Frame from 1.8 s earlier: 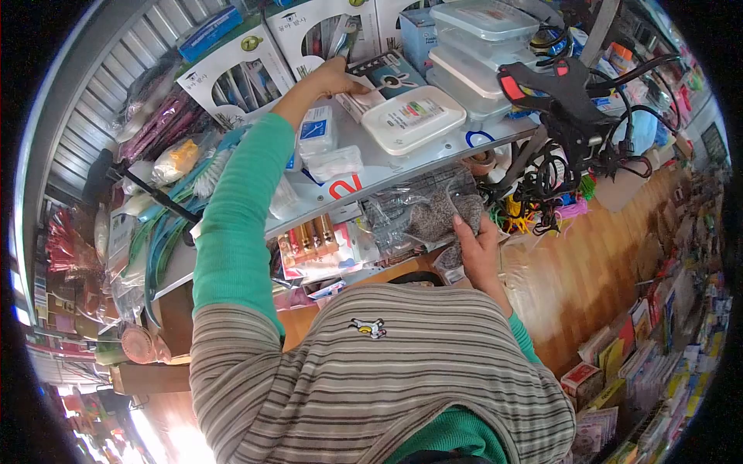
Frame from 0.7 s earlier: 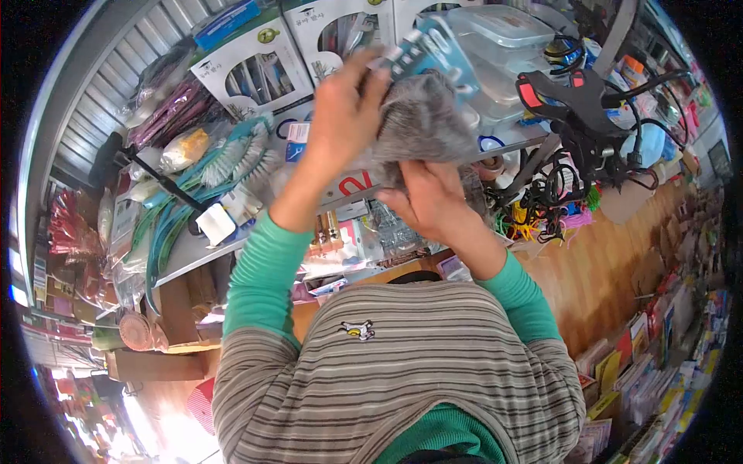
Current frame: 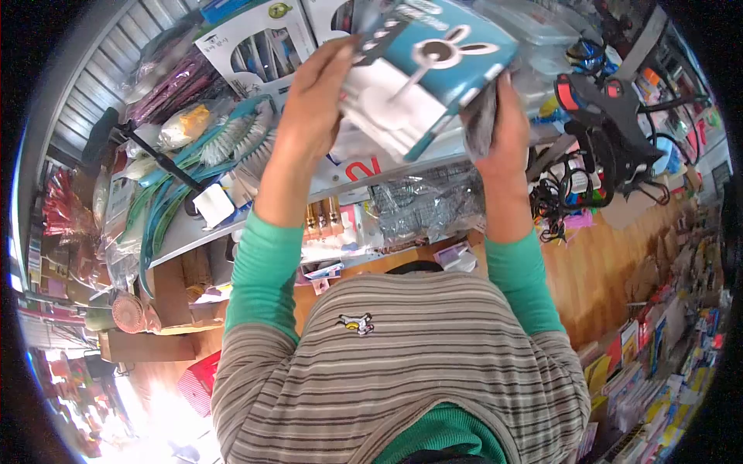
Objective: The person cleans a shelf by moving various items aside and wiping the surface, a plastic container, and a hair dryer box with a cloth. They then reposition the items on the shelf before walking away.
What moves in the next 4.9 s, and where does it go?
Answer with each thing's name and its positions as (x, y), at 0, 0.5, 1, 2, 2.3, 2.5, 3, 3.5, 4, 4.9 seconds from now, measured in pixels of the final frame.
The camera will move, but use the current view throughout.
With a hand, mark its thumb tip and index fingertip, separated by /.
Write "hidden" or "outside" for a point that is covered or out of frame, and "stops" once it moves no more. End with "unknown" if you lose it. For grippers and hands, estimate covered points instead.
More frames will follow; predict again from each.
gray cleaning cloth: (481, 118) (485, 136) (470, 190) (461, 166) (447, 150) (438, 179) (517, 99) (496, 160) (477, 205) (514, 234)
teal phone stand box: (424, 72) (377, 47) (407, 65) (354, 2) (352, 39) (372, 70) (436, 169) (379, 128) (285, 65) outside
teal phone stand box: (422, 74) (422, 74) (415, 81) outside (389, 32) (418, 64) (488, 169) (441, 125) (375, 1) outside
left hand: (341, 50)/(356, 41) (344, 21)/(341, 31) (399, 67)/(378, 59) (317, 8)/(337, 12) (313, 61)/(357, 51) (326, 102)/(384, 100) (392, 172)/(431, 179) (338, 156)/(384, 145) (253, 103)/(285, 81) outside
right hand: (465, 104)/(491, 69) (516, 138)/(500, 133) (496, 179)/(484, 180) (465, 173)/(468, 174) (441, 189)/(449, 170) (446, 186)/(446, 151) (491, 135)/(513, 103) (462, 173)/(444, 145) (508, 197)/(493, 174) (540, 232)/(537, 215)

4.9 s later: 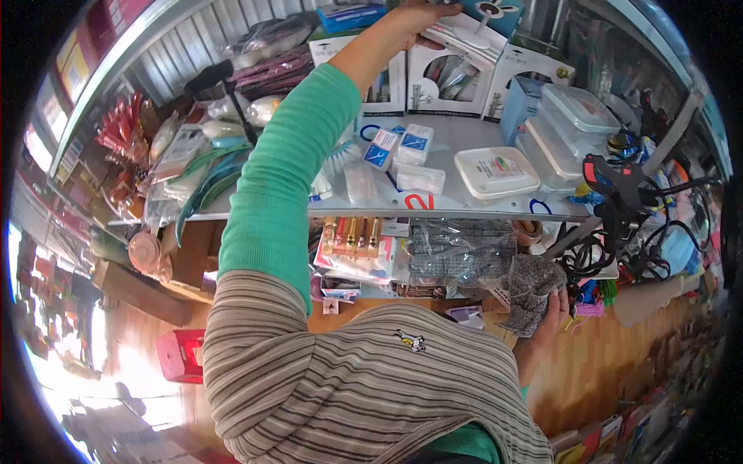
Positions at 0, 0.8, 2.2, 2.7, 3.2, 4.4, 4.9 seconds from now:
gray cleaning cloth: (531, 290) (544, 311) (536, 307) (535, 305) (539, 307) (535, 296) (524, 284)
teal phone stand box: (478, 21) (507, 13) (533, 33) (513, 28) (543, 35) (515, 21) (515, 21)
teal phone stand box: (467, 46) (500, 30) (531, 47) (502, 37) (540, 47) (513, 34) (513, 34)
left hand: (457, 5)/(446, 13) (492, 24)/outside (526, 25)/(509, 3) (545, 46)/(552, 36) (520, 37)/(538, 24) (491, 22)/(496, 8) (433, 26)/(456, 13)
right hand: (553, 292)/(554, 278) (565, 316)/(566, 300) (558, 312)/(561, 298) (555, 309)/(557, 296) (559, 311)/(561, 298) (553, 297)/(554, 284) (545, 285)/(547, 276)

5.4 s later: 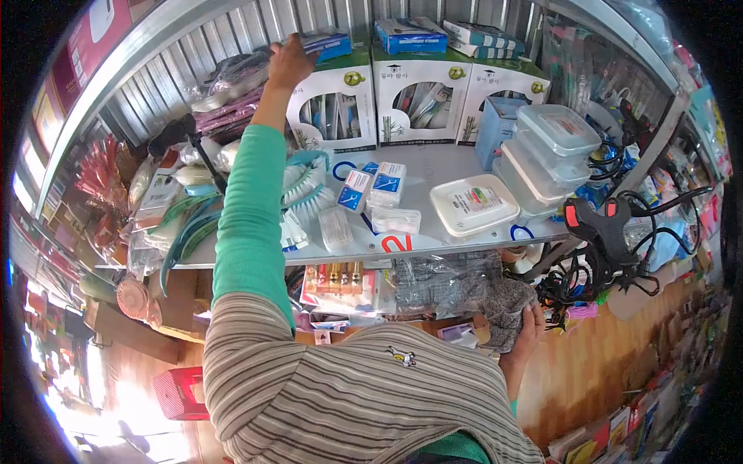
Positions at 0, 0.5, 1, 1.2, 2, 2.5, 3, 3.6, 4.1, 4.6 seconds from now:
gray cleaning cloth: (507, 309) (501, 309) (495, 300) (495, 297) (471, 284) (455, 304) (430, 308) (471, 327) (502, 327) (461, 166)
plastic container with white lid: (474, 204) (474, 204) (474, 204) (474, 204) (474, 204) (474, 204) (474, 204) (486, 209) (480, 166) (273, 183)
left hand: (313, 53)/(293, 35) (303, 57)/(298, 32) (330, 64)/(314, 34) (331, 129)/(316, 85) (264, 246)/(254, 215) (270, 281)/(266, 259) (285, 285)/(284, 255) (467, 242)/(468, 182) (446, 197)/(447, 146) (245, 243)/(243, 187)
right hand: (526, 307)/(526, 295) (524, 304)/(524, 294) (517, 296)/(517, 286) (515, 291)/(513, 280) (494, 285)/(497, 271) (479, 305)/(475, 298) (452, 310)/(449, 302) (490, 329)/(490, 319) (520, 331)/(522, 319) (463, 174)/(465, 158)

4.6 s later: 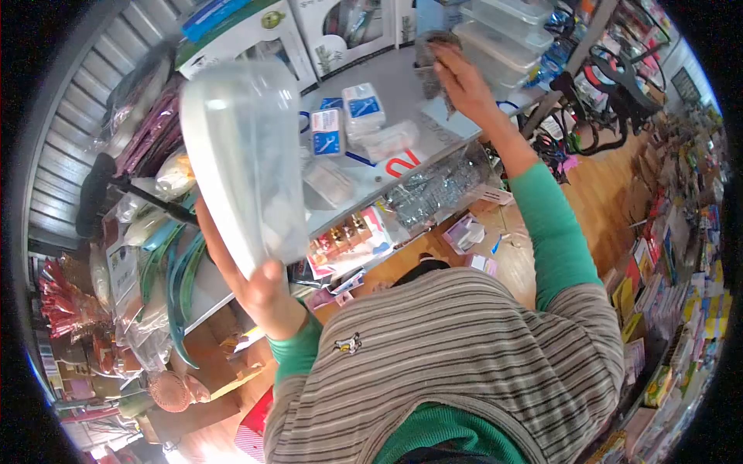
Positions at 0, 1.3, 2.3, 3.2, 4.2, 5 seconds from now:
gray cleaning cloth: (433, 60) (434, 84) (392, 76) (521, 208) (510, 213) (514, 215)
plastic container with white lid: (244, 168) (275, 228) (272, 235) (366, 68) (392, 54) (392, 54)
dental floss box with blue label: (362, 106) (362, 106) (362, 106) (362, 106) (362, 106) (343, 106)
left hand: (262, 257)/(209, 195) (273, 305)/(239, 238) (276, 318)/(243, 245) (359, 128)/(322, 50) (391, 75)/(391, 28) (429, 129)/(422, 86)
right hand: (439, 68)/(433, 51) (431, 101)/(431, 95) (393, 94)/(383, 86) (521, 210)/(521, 195) (513, 216)/(509, 202) (515, 218)/(516, 204)

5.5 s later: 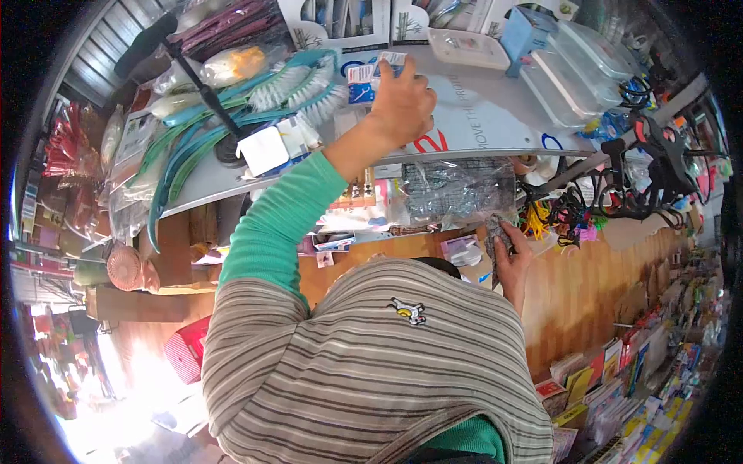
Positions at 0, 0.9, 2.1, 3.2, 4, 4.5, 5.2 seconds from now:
gray cleaning cloth: (497, 238) (513, 115) (412, 85) (411, 115) (538, 175) (509, 203) (486, 196)
open white and blue carton: (276, 145) (276, 145) (276, 145) (276, 145) (276, 145) (254, 156) (259, 78)
dental floss box with blue label: (391, 65) (380, 59) (351, 56) hidden (359, 66) stops
dental floss box with blue label: (361, 84) hidden (328, 74) hidden (340, 86) stops
left hand: (426, 117)/(419, 96) (403, 104)/(402, 82) (396, 96)/(388, 78) (368, 37)/(369, 33) (343, 231)/(352, 202) (258, 179)/(236, 135) (268, 111)/(212, 61)
right hand: (498, 240)/(502, 225) (517, 125)/(518, 100) (413, 95)/(407, 87) (395, 136)/(388, 119) (530, 169)/(538, 160) (517, 203)/(523, 192) (488, 201)/(493, 187)

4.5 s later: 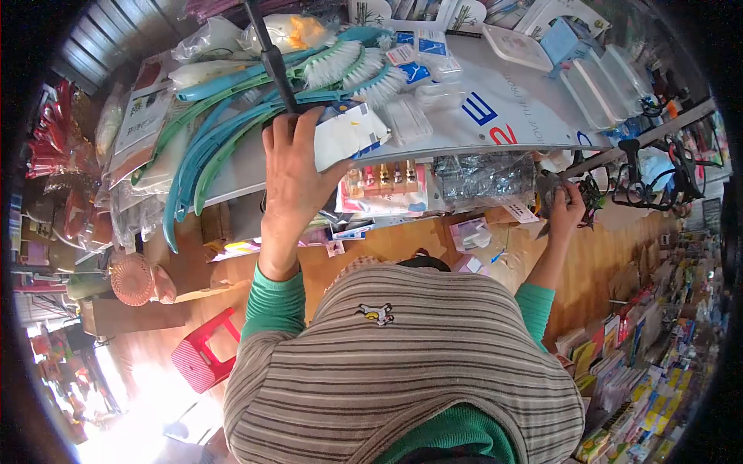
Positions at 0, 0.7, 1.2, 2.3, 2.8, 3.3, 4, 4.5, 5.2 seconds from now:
gray cleaning cloth: (550, 191) (539, 186) (556, 205) (567, 111) stops
open white and blue carton: (348, 135) (419, 53) outside hidden hidden hidden hidden hidden hidden
dental floss box with blue label: (432, 46) (432, 46) (432, 46) (432, 46) (463, 55) (463, 22) (464, 44) (547, 36) (540, 31)
left hand: (338, 163)/(321, 108) (420, 85)/(366, 4) unknown
right hand: (558, 191)/(562, 182) (541, 190)/(545, 178) (559, 211)/(562, 203) (562, 122)/(566, 109) (551, 121)/(556, 113) (553, 123)/(557, 115) stops

